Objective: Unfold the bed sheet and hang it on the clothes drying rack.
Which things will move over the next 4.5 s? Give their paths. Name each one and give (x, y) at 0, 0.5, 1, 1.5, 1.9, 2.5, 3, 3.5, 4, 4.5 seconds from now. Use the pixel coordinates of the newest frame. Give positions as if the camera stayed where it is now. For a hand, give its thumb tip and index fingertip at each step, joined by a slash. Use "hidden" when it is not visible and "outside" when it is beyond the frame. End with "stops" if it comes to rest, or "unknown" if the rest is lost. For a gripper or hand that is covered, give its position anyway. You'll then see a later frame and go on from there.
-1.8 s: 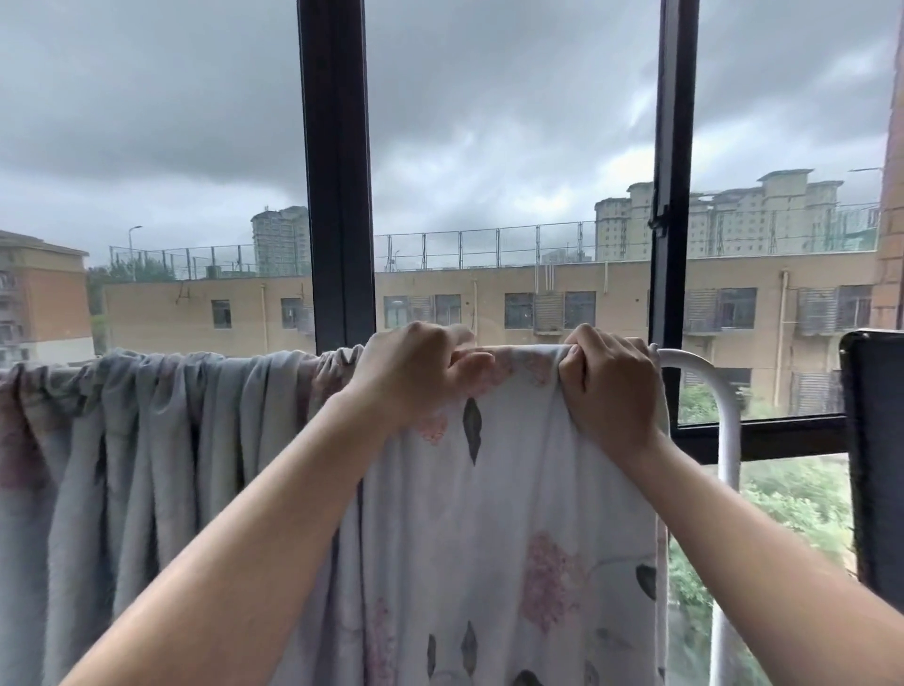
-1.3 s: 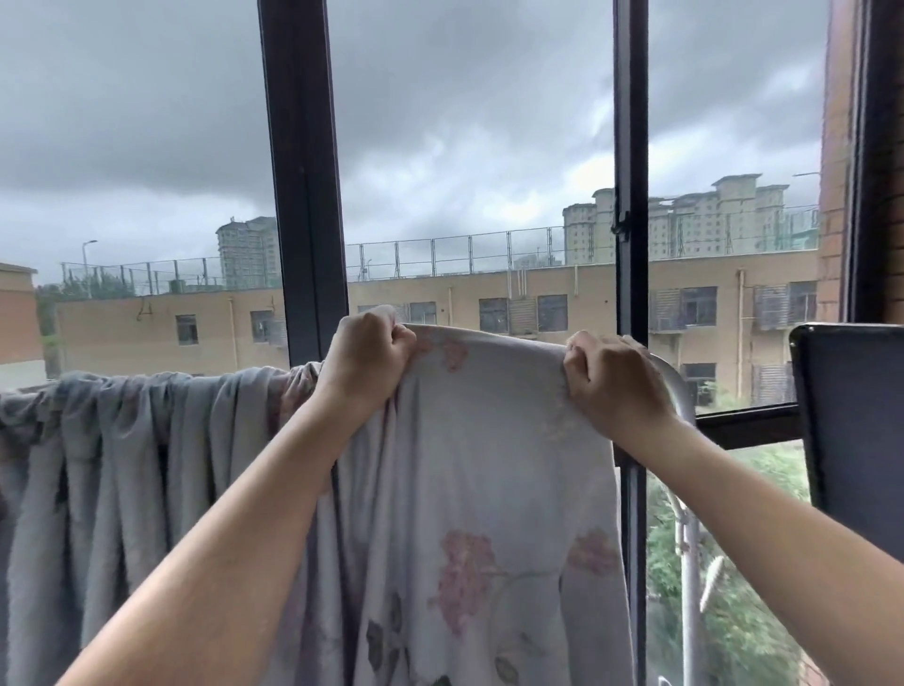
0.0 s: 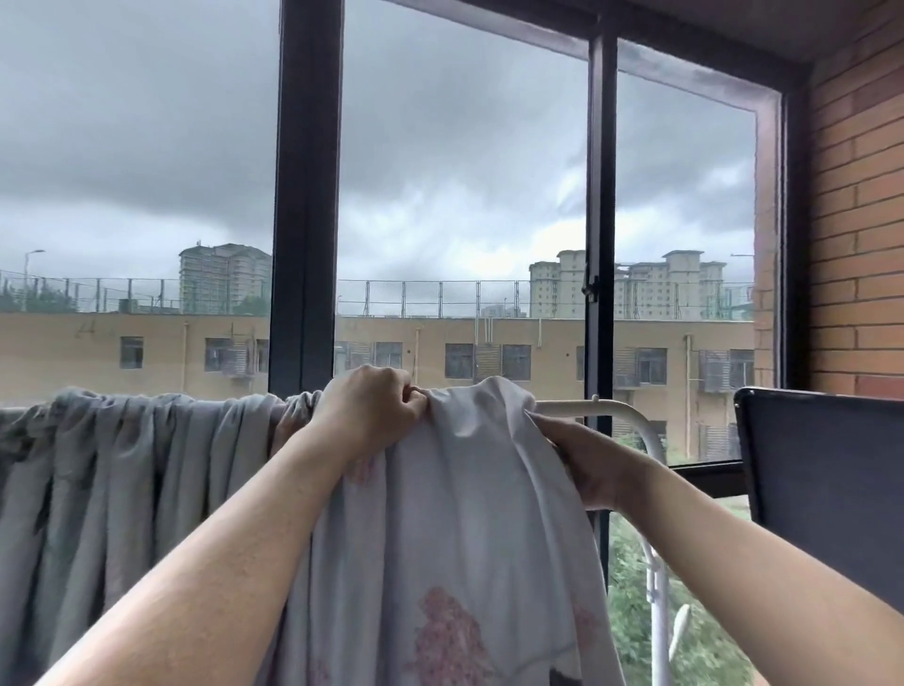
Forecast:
floral bed sheet: (360, 545) (370, 529) (374, 527) (374, 523) (406, 521) (457, 529) (488, 550) (468, 575) (475, 577) (489, 576)
left hand: (419, 383)/(402, 402) (385, 366)/(378, 383) (415, 379)/(393, 394) (432, 387)/(392, 397) (393, 378)/(394, 379) (474, 366)/(468, 391) (575, 397)/(561, 405) (570, 397)/(561, 410) (571, 398)/(565, 414) (581, 395)/(572, 402)
right hand: (508, 414)/(495, 450) (564, 356)/(565, 364) (561, 374)/(561, 375) (584, 363)/(589, 369) (661, 370)/(662, 374) (719, 396)/(705, 402) (719, 425)/(709, 437) (717, 424)/(690, 424) (714, 439)/(710, 440) (730, 434)/(713, 431)

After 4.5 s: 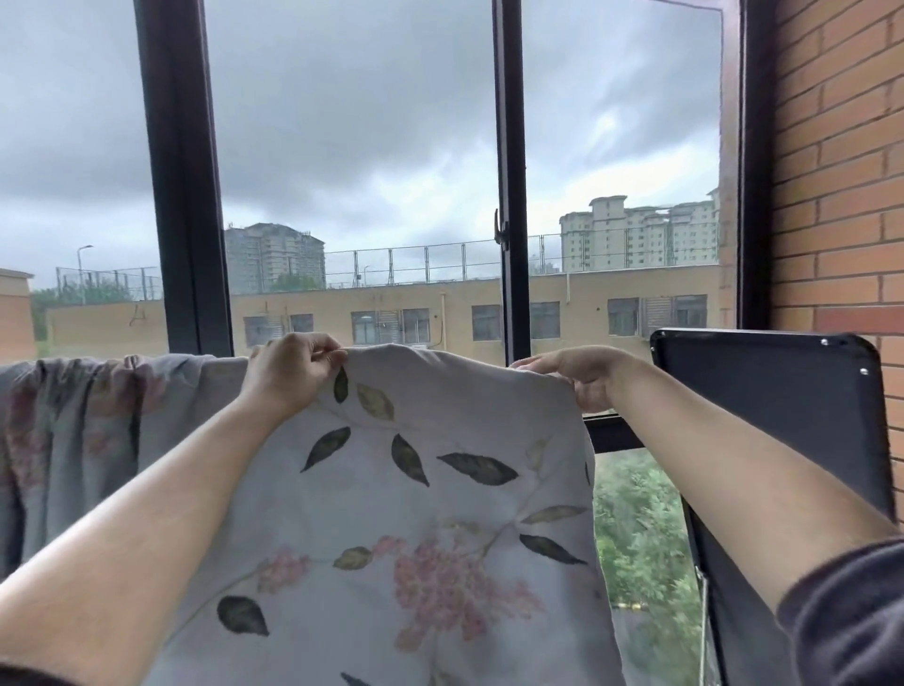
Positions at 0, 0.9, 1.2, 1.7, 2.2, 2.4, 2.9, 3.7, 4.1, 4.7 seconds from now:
floral bed sheet: (318, 523) (395, 524) (333, 522) (304, 527) (353, 519) (359, 520) (311, 547) (251, 610) (251, 610) outside
left hand: (343, 346)/(345, 353) (501, 376)/(491, 377) (412, 343)/(399, 342) (373, 347)/(377, 355) (430, 328)/(427, 350) (454, 347)/(445, 368) (417, 371)/(410, 346) outside outside outside
right hand: (516, 377)/(507, 375) (676, 448)/(659, 451) (529, 442)/(531, 422) (534, 408)/(528, 421) (576, 384)/(580, 395) (580, 429)/(584, 437) (474, 428)/(472, 443) outside outside outside

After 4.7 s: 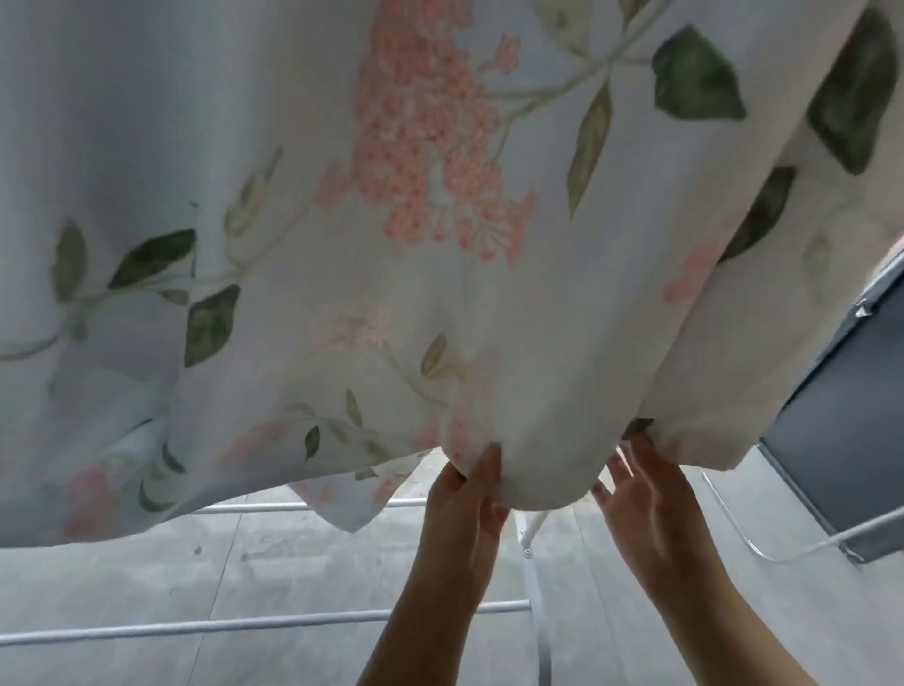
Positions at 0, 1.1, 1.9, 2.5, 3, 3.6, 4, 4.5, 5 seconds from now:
floral bed sheet: (410, 248) (391, 248) (389, 291) (432, 311) (436, 323) (417, 313) (431, 314) (416, 332) (426, 326)
left hand: (503, 451)/(502, 421) (266, 471)/(266, 453) (542, 564)/(531, 512) (503, 509)/(488, 519) (493, 517)/(482, 529) (451, 500)/(456, 499) (378, 484)/(385, 480) (369, 492)/(384, 490) (409, 494)/(404, 469)
right hand: (623, 439)/(614, 404) (698, 548)/(672, 486) (536, 567)/(537, 536) (596, 575)/(599, 567) (602, 583)/(602, 577) (580, 583)/(584, 581) (592, 595)/(594, 588) (576, 597)/(582, 589) (590, 611)/(629, 549)

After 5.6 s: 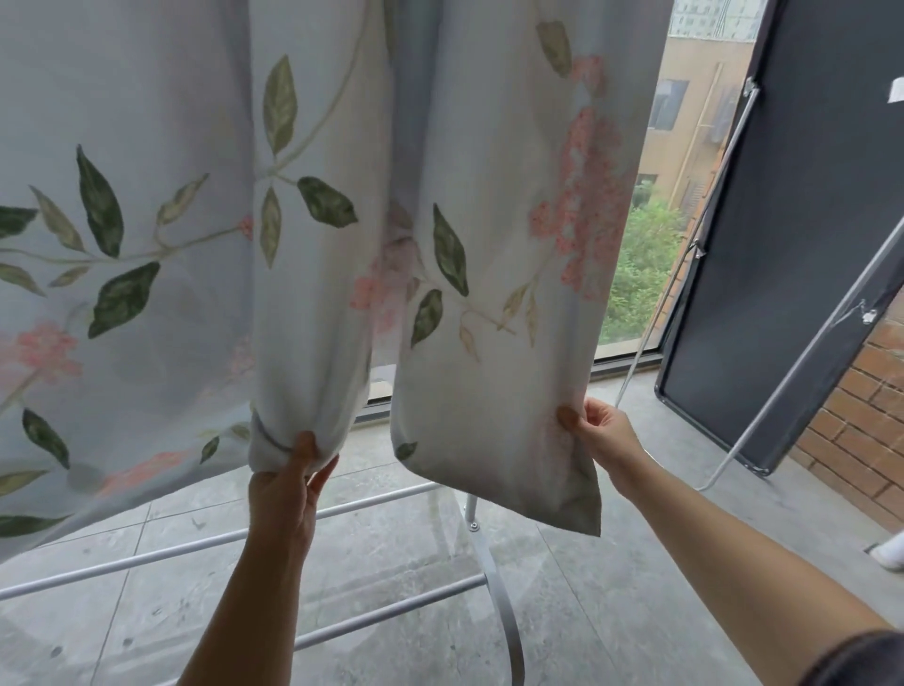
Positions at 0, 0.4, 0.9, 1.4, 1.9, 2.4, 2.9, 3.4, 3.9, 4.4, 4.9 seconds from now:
floral bed sheet: (311, 248) (291, 258) (200, 271) (200, 271) (200, 271) outside outside outside outside outside outside
left hand: (314, 433)/(291, 420) (313, 465)/(296, 463) (210, 537)/(214, 531) outside unknown
right hand: (547, 407)/(558, 418) (563, 433)/(569, 445) (382, 595)/(383, 600) (129, 385)/(121, 376) unknown

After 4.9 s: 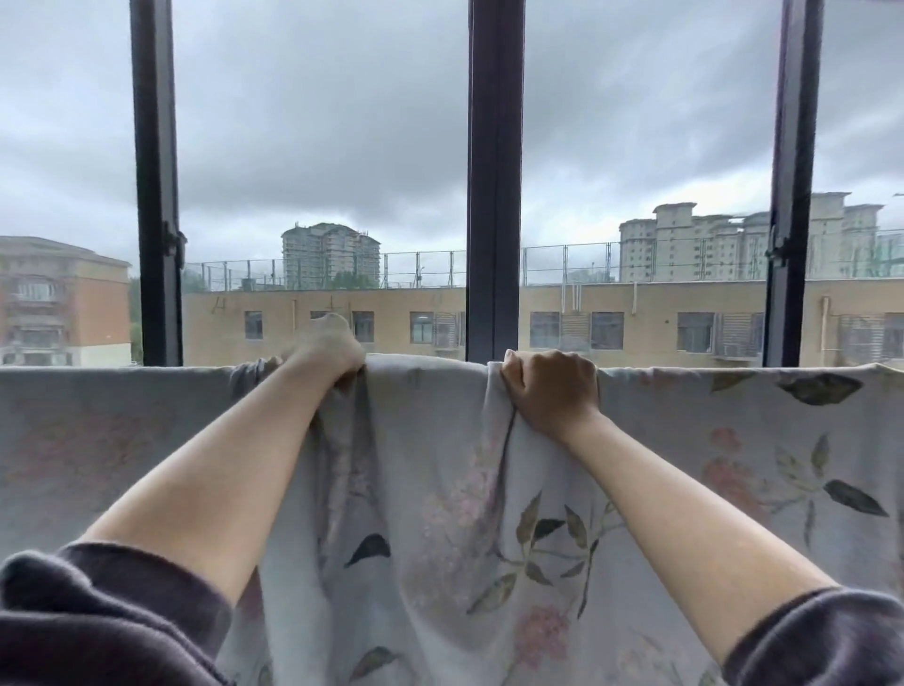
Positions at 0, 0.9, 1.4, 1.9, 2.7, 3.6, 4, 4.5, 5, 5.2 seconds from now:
floral bed sheet: (452, 523) (470, 521) (465, 513) (464, 518) (392, 527) (344, 535) (365, 534) (362, 537) (338, 536) (334, 515)
left hand: (343, 355)/(348, 358) (410, 360)/(399, 366) (462, 342)/(445, 358) (451, 348)/(427, 374) (325, 364)/(321, 375) (228, 350)/(183, 371) (254, 346)/(252, 356) (221, 341)/(219, 361) (186, 347)/(192, 357) (167, 318)/(168, 338)
right hand: (509, 351)/(518, 375) (509, 343)/(531, 376) (517, 335)/(520, 363) (511, 337)/(512, 353) (384, 361)/(392, 361) (358, 338)/(381, 361) (377, 345)/(361, 375) (388, 344)/(403, 362) (308, 349)/(307, 357) (345, 305)/(339, 310)

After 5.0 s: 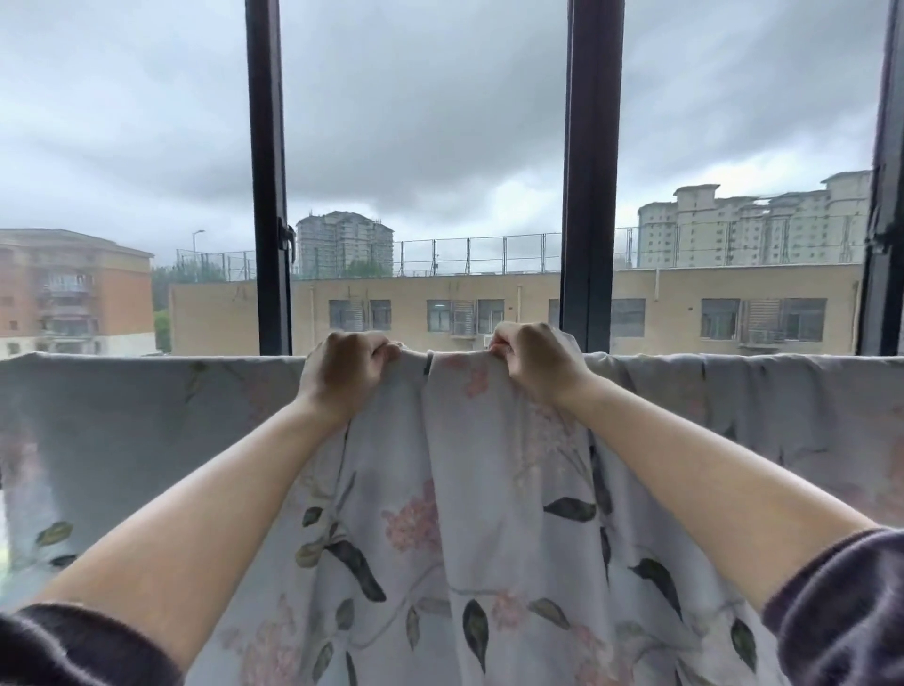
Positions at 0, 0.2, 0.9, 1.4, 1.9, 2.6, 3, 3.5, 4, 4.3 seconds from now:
floral bed sheet: (459, 516) (454, 492) (419, 526) (353, 515) (346, 508) (343, 499) (335, 490) (347, 479) (304, 495) (252, 517)
left hand: (393, 340)/(390, 349) (361, 312)/(356, 331) (297, 352)/(298, 370) (289, 338)/(267, 365) (290, 338)/(293, 357) (282, 338)/(273, 361) (284, 359)/(274, 387) (308, 347)/(321, 379) (162, 361)/(166, 370) (67, 364)/(74, 366)
right hand: (499, 341)/(493, 349) (526, 299)/(514, 304) (401, 351)/(409, 353) (409, 326)/(417, 344) (403, 349)/(418, 364) (400, 308)/(401, 338) (337, 342)/(345, 362) (355, 351)/(373, 367) (307, 326)/(327, 342) (235, 349)/(248, 367)

